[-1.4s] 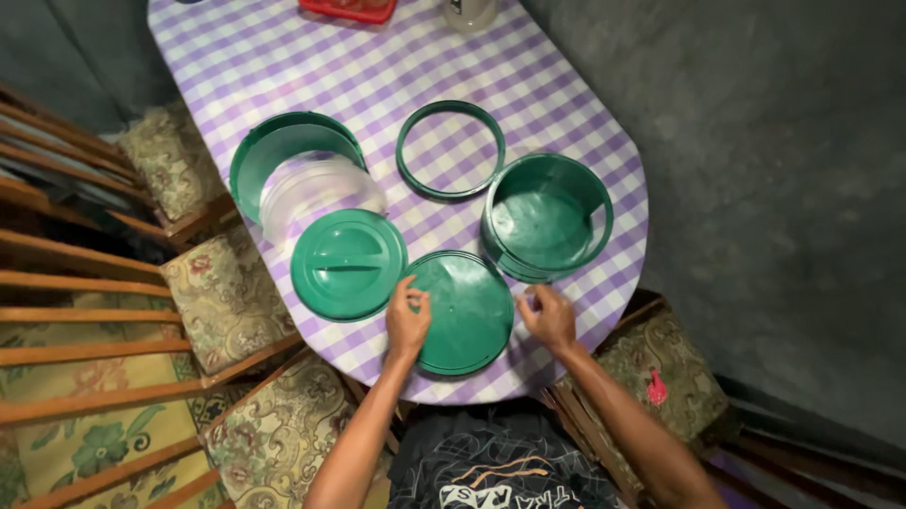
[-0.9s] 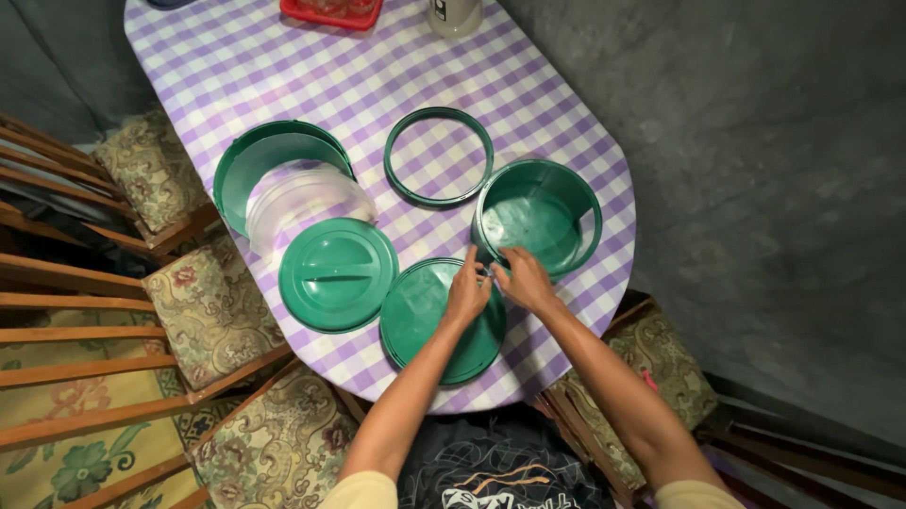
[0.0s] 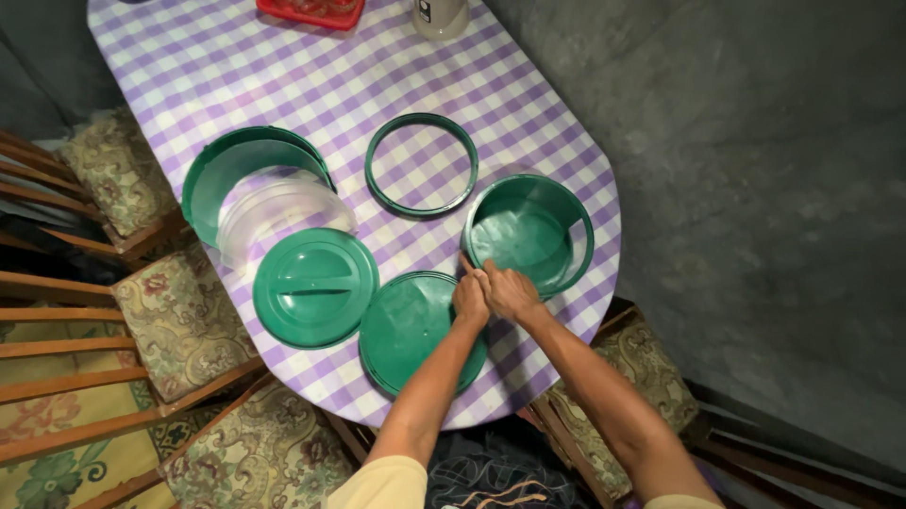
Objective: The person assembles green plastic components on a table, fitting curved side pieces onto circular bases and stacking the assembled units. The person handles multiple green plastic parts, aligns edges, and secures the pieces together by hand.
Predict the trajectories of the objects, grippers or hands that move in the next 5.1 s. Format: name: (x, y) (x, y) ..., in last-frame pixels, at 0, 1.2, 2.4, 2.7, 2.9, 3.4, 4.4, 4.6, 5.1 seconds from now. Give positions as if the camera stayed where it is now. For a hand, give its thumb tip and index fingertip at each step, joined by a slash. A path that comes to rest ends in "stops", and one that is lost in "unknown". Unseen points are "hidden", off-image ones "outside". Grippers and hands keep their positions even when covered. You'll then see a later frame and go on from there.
green plastic ring: (529, 236) (532, 240) (539, 244) (537, 234) (541, 232) (543, 233) (542, 241) stops
green curved side panel: (520, 288) (519, 293) (524, 300) (523, 291) (526, 288) (528, 288) (528, 298) stops
green round base: (518, 240) (521, 247) (527, 254) (524, 244) (527, 242) (530, 243) (527, 252) stops
left hand: (482, 271)/(456, 252) (490, 299)/(459, 258) (469, 285)/(470, 262) (480, 280)/(470, 247) (489, 279)/(472, 252) (497, 284)/(475, 250) (487, 294)/(471, 261) (488, 294)/(471, 263) (492, 288)/(476, 258)
right hand: (477, 270)/(488, 270) (491, 296)/(483, 276) (472, 265)/(482, 258) (474, 264)/(478, 261) (479, 263)/(485, 261) (483, 265)/(486, 261) (478, 279)/(490, 279) (475, 274)/(488, 274) (482, 271)/(493, 273)

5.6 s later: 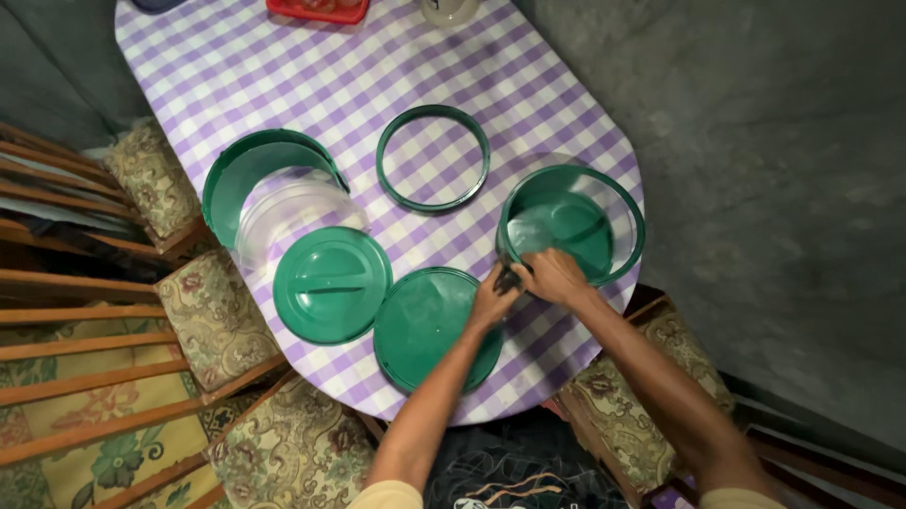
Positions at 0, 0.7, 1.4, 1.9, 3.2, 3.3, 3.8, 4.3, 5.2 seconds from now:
green plastic ring: (575, 228) (576, 220) (577, 238) (579, 237) (580, 227) (581, 230) (583, 251) (590, 254) (610, 254)
green curved side panel: (555, 283) (558, 274) (562, 291) (565, 293) (560, 288) (563, 289) (589, 303) (594, 305) (610, 304)
green round base: (556, 239) (561, 231) (563, 245) (565, 245) (560, 244) (560, 243) (568, 260) (570, 259) (580, 258)
left hand: (521, 286)/(511, 263) (516, 268)/(503, 230) (527, 289)/(504, 238) (534, 295)/(503, 240) (529, 276)/(501, 240) (528, 282)/(504, 247) (526, 269)/(512, 260) (527, 270)/(516, 264) (546, 283)/(524, 251)
right hand: (514, 268)/(528, 269) (528, 274)/(534, 261) (529, 291)/(522, 267) (542, 296)/(524, 259) (516, 253)/(522, 260) (524, 264)/(531, 269) (599, 318)/(587, 308) (535, 301)/(544, 286) (539, 286)/(551, 289)

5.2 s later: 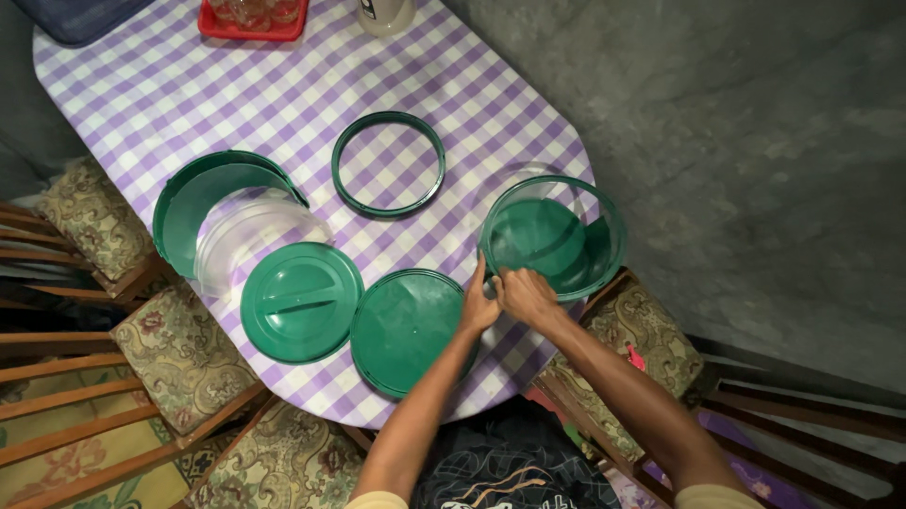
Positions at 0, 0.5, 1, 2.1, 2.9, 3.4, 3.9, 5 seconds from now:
green plastic ring: (553, 239) (543, 222) (432, 218) (384, 165) (378, 164) (379, 153) stops
clear curved plastic panel: (514, 185) (514, 185) (514, 185) (514, 185) (514, 185) (491, 185) (477, 196) (304, 229)
green curved side panel: (566, 287) (547, 275) stops
left hand: (503, 275)/(478, 247) (469, 271)/(464, 256) (382, 265)/(373, 250) (363, 216)/(328, 198) (362, 215)/(326, 201) (463, 229)/(455, 215) (486, 230)/(480, 218) (252, 288)/(246, 282)
right hand: (494, 279)/(506, 281) (486, 277)/(495, 275) (433, 297)/(418, 274) (435, 187)/(439, 172) (425, 189)/(432, 174) (497, 194)/(496, 184) (493, 214)/(487, 211) (362, 223)/(362, 219)

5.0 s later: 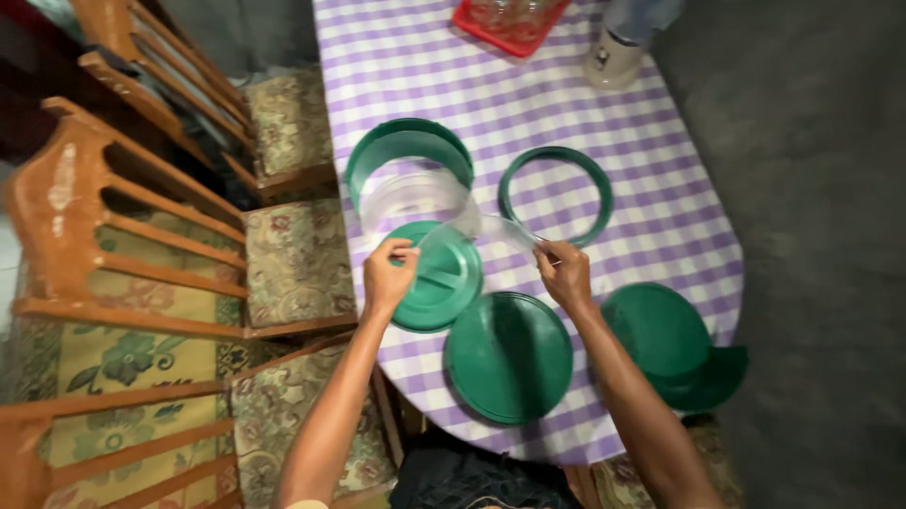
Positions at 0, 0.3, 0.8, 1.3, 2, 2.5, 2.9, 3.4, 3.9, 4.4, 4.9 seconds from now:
clear curved plastic panel: (478, 228) (433, 218) (422, 196) (423, 194) (425, 198) (432, 189) stops
green curved side panel: (679, 392) (679, 392) (679, 392) (679, 392) (679, 392) (679, 392) (657, 376) (623, 317) (643, 301) (656, 283) (667, 282)
green round base: (654, 336) (654, 336) (654, 336) (654, 336) (654, 336) (654, 336) (654, 336) (649, 357) (644, 359) (642, 340) (645, 345)
stack of clear curved panels: (415, 192) (415, 192) (415, 192) (418, 187) (425, 194) (433, 185) stops
left hand: (417, 253)/(413, 245) (379, 252)/(377, 245) (368, 229)/(368, 219) (374, 227)/(365, 206) (377, 223)/(365, 206) (501, 241)/(501, 230) (564, 304)/(568, 294) (602, 362)/(599, 338) (602, 341)/(594, 322) (578, 331)/(586, 315) (606, 346)/(595, 332)
right hand: (537, 252)/(538, 247) (489, 235)/(492, 228) (476, 227)/(476, 219) (476, 219)/(486, 206) (476, 223)/(483, 208) (589, 268)/(606, 254) (644, 396)/(644, 381) (623, 306)/(627, 313) (630, 315)/(626, 315) (584, 333)/(591, 332) (604, 332)/(614, 340)

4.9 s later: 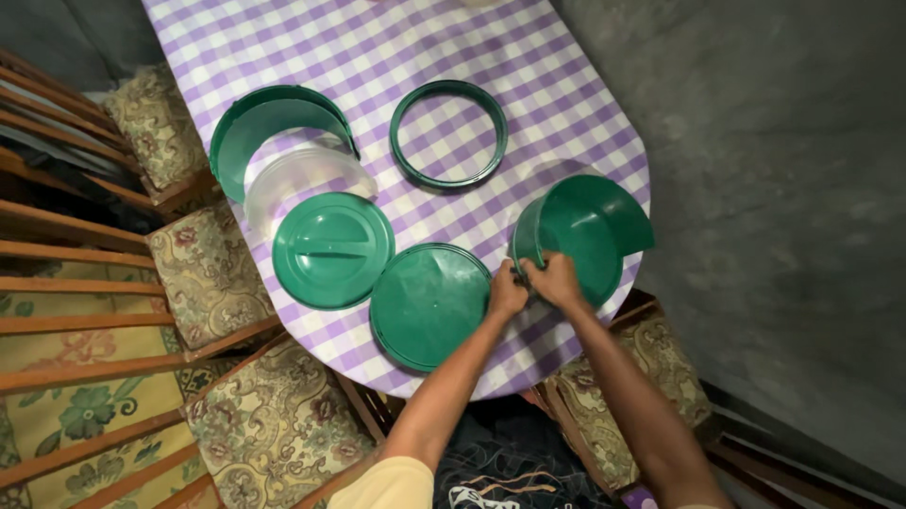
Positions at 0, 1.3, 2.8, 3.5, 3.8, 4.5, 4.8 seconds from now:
green curved side panel: (562, 197) (527, 172) (570, 300) (572, 276) (577, 282) (576, 278) (562, 249)
green round base: (568, 260) (539, 246) (580, 260) (554, 242) (560, 244) (563, 251) (571, 253)
left hand: (531, 273)/(518, 262) (532, 303)/(522, 302) (515, 281)/(514, 268) (520, 278)/(513, 260) (523, 270)/(514, 262) (534, 283)/(524, 273) (529, 269)/(521, 260)
right hand: (520, 261)/(533, 266) (493, 255)/(509, 248) (531, 270)/(536, 248) (527, 262)/(534, 258) (525, 267)/(534, 265) (525, 267)/(538, 260) (521, 252)/(534, 247)

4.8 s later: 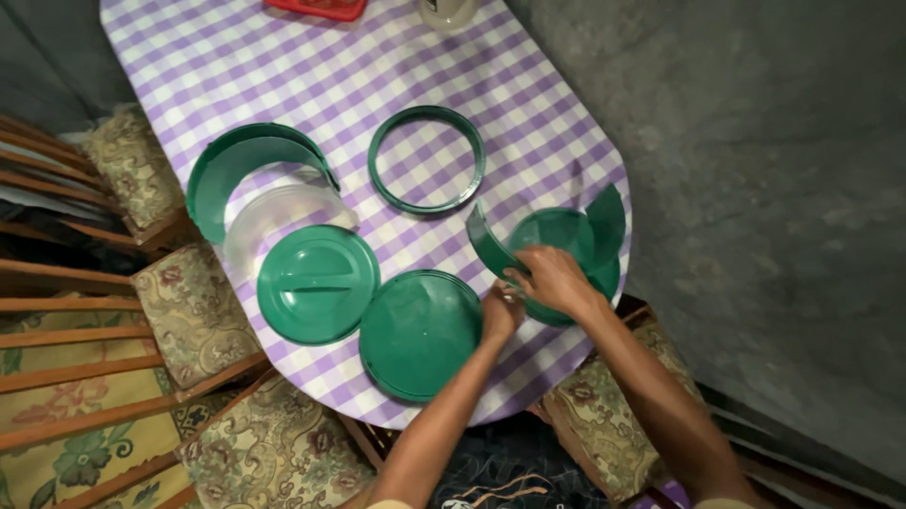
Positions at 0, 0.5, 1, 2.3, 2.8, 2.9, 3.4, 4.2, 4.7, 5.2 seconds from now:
green curved side panel: (549, 267) (472, 200) (335, 270) (244, 142) (235, 139) (237, 136) (236, 136) (252, 125) (267, 117) (266, 120)
stack of green curved panels: (249, 147) (249, 147) (249, 147) (249, 147) (249, 147) (249, 147) (247, 130) (256, 117) (266, 108) (261, 110)
left hand: (520, 287)/(512, 278) (306, 253)/(303, 238) (253, 293)/(241, 275) (182, 189)/(182, 193) (191, 195)/(185, 196) (195, 197)/(185, 196) (209, 199)/(180, 190) (220, 192)/(205, 188) (235, 179)/(223, 174) (240, 236)/(236, 236)
right hand: (509, 273)/(521, 267) (482, 283)/(471, 286) (408, 314)/(394, 317) (314, 135)/(324, 139) (298, 132)/(304, 129) (303, 135)/(311, 132) (315, 158)/(324, 142) (330, 147)/(338, 140) (332, 137)/(347, 125) (332, 202)/(341, 199)

